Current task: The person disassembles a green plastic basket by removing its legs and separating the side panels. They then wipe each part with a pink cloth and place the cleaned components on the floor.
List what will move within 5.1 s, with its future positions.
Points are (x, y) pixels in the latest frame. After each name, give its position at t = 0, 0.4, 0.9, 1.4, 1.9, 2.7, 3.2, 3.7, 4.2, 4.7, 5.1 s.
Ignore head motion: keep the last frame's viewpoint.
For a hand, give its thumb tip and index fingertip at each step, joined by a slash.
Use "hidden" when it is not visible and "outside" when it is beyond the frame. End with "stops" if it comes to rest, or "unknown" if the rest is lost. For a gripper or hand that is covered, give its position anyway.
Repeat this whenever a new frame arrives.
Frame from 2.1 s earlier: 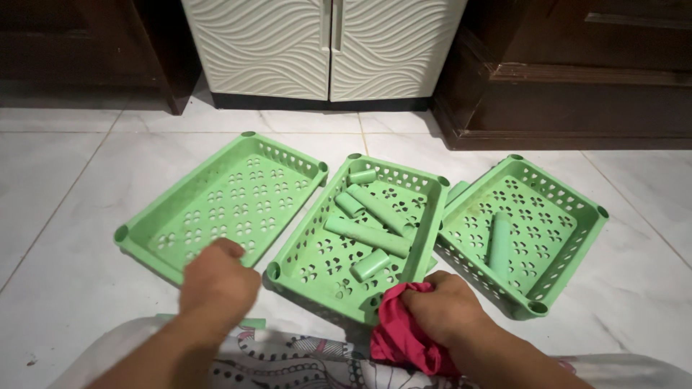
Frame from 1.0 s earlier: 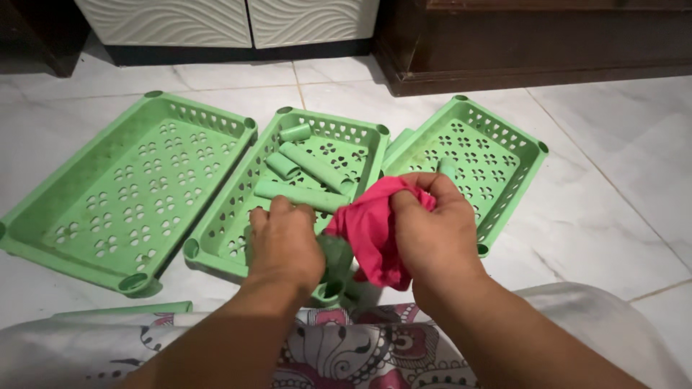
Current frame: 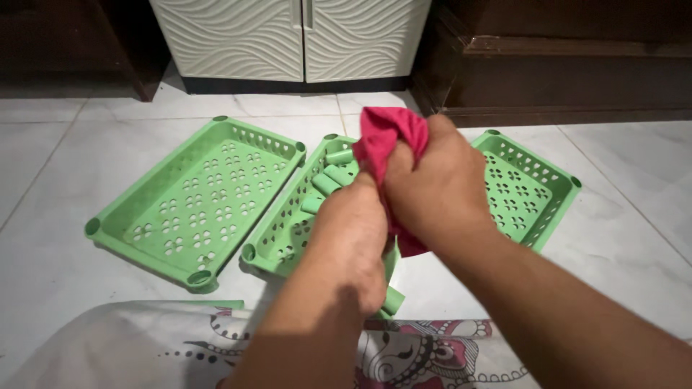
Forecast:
pink cloth: (389, 151) (356, 126) (386, 124) (420, 128) (339, 161) (400, 145) (360, 183) (390, 165) (419, 167) (419, 174) (409, 186)
short green plastic tube leg: hidden hidden hidden (386, 184) (381, 187) (372, 192) (374, 188) (376, 185) (377, 182) (352, 151) (378, 199)
left hand: (373, 164)/(398, 181) (343, 118)/(383, 106) (352, 113)/(391, 140) (381, 119)/(406, 155) (321, 119)/(338, 120) (375, 118)/(389, 138) (341, 129)/(354, 129) (360, 119)/(388, 138) (376, 124)/(399, 152) (352, 119)/(377, 125) (372, 162)/(387, 179)
right hand: (400, 144)/(414, 146) (360, 144)/(355, 131) (367, 126)/(386, 125) (422, 106)/(407, 121) (341, 153)/(319, 142) (409, 117)/(400, 121) (351, 170)/(338, 134) (383, 153)/(372, 135) (409, 127)/(397, 144) (409, 128)/(377, 143) (395, 152)/(386, 161)

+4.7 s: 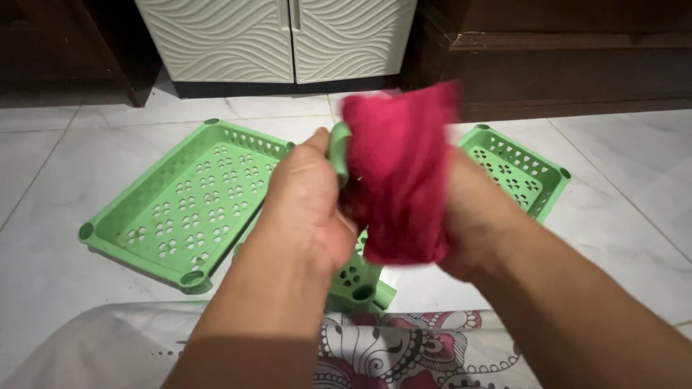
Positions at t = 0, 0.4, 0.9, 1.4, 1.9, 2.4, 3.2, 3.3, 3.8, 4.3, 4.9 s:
pink cloth: (402, 171) (396, 183) (451, 171) (392, 181) (411, 192) (401, 205) (459, 201) (444, 193) (406, 222) (430, 239) (411, 257)
short green plastic tube leg: (339, 151) (364, 198) (340, 167) hidden hidden hidden (379, 160) (376, 164) (365, 177) (356, 188) (252, 228)
left hand: (337, 119)/(363, 125) (359, 161)/(375, 177) (312, 122)/(342, 144) (350, 141)/(368, 144) (364, 158)/(372, 189) (350, 159)/(370, 165) (358, 165)/(375, 165) (357, 164)/(374, 165) (356, 160)/(357, 175) (329, 182)/(343, 183) (234, 225)/(243, 223)
right hand: (391, 127)/(361, 142) (381, 150)/(373, 160) (461, 126)/(419, 137) (371, 161)/(379, 157) (395, 162)/(399, 155) (404, 167)/(388, 163) (469, 143)/(441, 149) (446, 139)/(427, 148) (381, 187)/(380, 188) (435, 176)/(417, 188) (408, 213)/(399, 224)

